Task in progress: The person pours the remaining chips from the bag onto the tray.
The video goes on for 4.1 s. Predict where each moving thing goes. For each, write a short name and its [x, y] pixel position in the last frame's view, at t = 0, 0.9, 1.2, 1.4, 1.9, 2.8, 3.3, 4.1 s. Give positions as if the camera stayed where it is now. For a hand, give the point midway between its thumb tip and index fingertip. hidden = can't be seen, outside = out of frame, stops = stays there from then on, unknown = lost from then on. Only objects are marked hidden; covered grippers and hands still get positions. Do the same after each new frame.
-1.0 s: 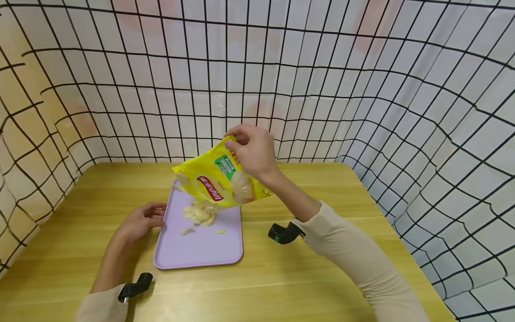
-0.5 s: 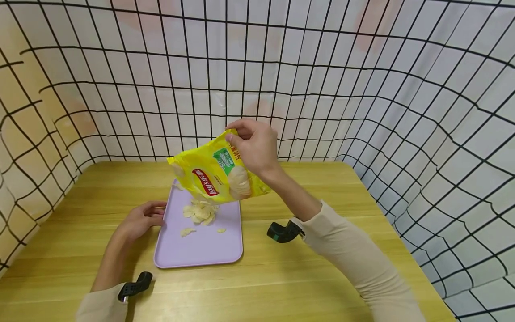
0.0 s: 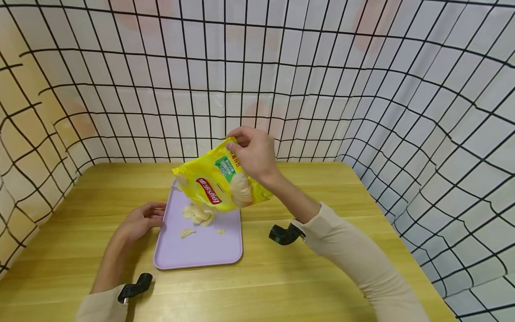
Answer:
yellow Lay's chip bag: [220, 180] [220, 172] [229, 174] [229, 175] [235, 172] [255, 175] [268, 190] [272, 203]
right hand: [230, 142] [237, 139] [241, 138] [242, 140] [250, 138] [294, 156] [309, 186] [303, 216]

